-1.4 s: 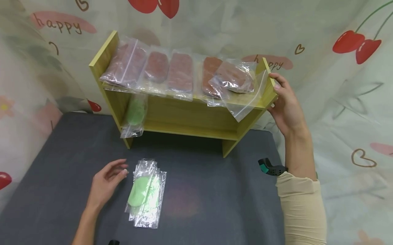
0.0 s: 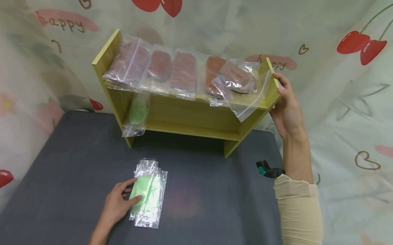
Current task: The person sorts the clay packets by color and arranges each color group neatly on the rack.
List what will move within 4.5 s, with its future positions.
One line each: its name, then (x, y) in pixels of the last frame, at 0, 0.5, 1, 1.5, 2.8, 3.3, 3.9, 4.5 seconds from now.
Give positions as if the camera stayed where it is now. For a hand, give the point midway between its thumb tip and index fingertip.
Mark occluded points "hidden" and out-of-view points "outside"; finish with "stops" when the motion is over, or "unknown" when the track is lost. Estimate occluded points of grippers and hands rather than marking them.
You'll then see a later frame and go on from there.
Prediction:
green clay packet: (141, 190) (141, 190) (141, 188) (136, 184) (146, 176) (150, 170) (155, 159) (160, 146)
left hand: (142, 184) (146, 186) (147, 185) (142, 182) (148, 180) (150, 176) (154, 168) (160, 157)

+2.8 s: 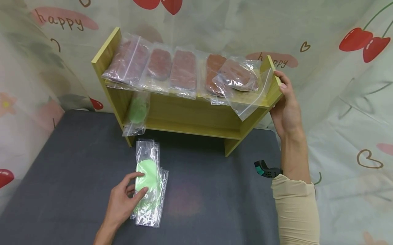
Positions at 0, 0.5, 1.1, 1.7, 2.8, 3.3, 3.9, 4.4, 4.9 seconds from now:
green clay packet: (146, 175) (151, 169) (155, 158) (160, 145) (162, 118) (164, 118) (161, 115) stops
left hand: (149, 179) (150, 175) (155, 167) (160, 156) (163, 126) (162, 126) (159, 123) (156, 126) (149, 139)

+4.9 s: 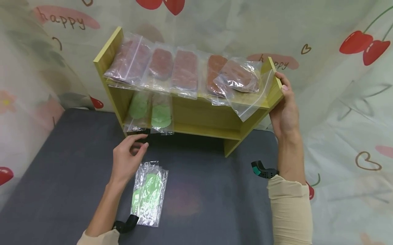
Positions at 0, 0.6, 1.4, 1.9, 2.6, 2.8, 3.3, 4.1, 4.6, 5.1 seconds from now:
green clay packet: (152, 191) (152, 191) (152, 191) (152, 191) (152, 190) (152, 189) (156, 188) (163, 182) (167, 178) (169, 166)
left hand: (149, 139) (147, 160) (147, 183) (149, 187) (154, 187) (154, 187) (156, 185) (163, 185) (168, 183) (171, 172)

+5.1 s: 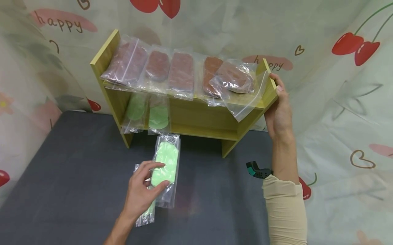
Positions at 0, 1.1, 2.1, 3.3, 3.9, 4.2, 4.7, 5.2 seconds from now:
green clay packet: (165, 166) (173, 135) (182, 122) (185, 119) stops
left hand: (169, 172) (176, 139) (183, 126) (185, 124) (174, 133) (165, 143) (151, 160) (148, 177)

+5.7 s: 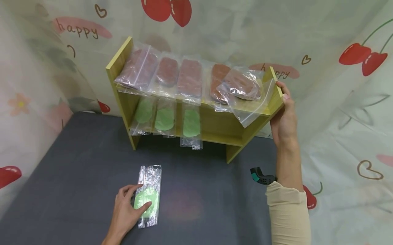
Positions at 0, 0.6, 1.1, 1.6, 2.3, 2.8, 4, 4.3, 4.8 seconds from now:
green clay packet: (147, 201) (148, 200) (149, 200) (151, 200) (165, 196) (187, 201) (204, 158) (207, 147) (216, 135)
left hand: (149, 191) (149, 194) (151, 194) (152, 193) (166, 191) (184, 201) (198, 160) (202, 149) (213, 136)

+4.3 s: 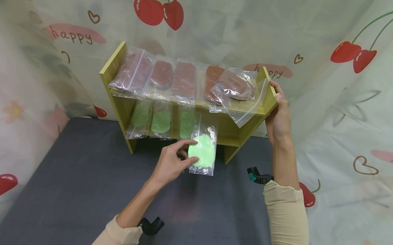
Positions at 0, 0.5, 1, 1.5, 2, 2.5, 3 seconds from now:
green clay packet: (203, 148) (211, 136) (211, 126) (211, 126) (212, 126) stops
left hand: (199, 150) (209, 137) (210, 126) (210, 127) (209, 126) (209, 126) (207, 122)

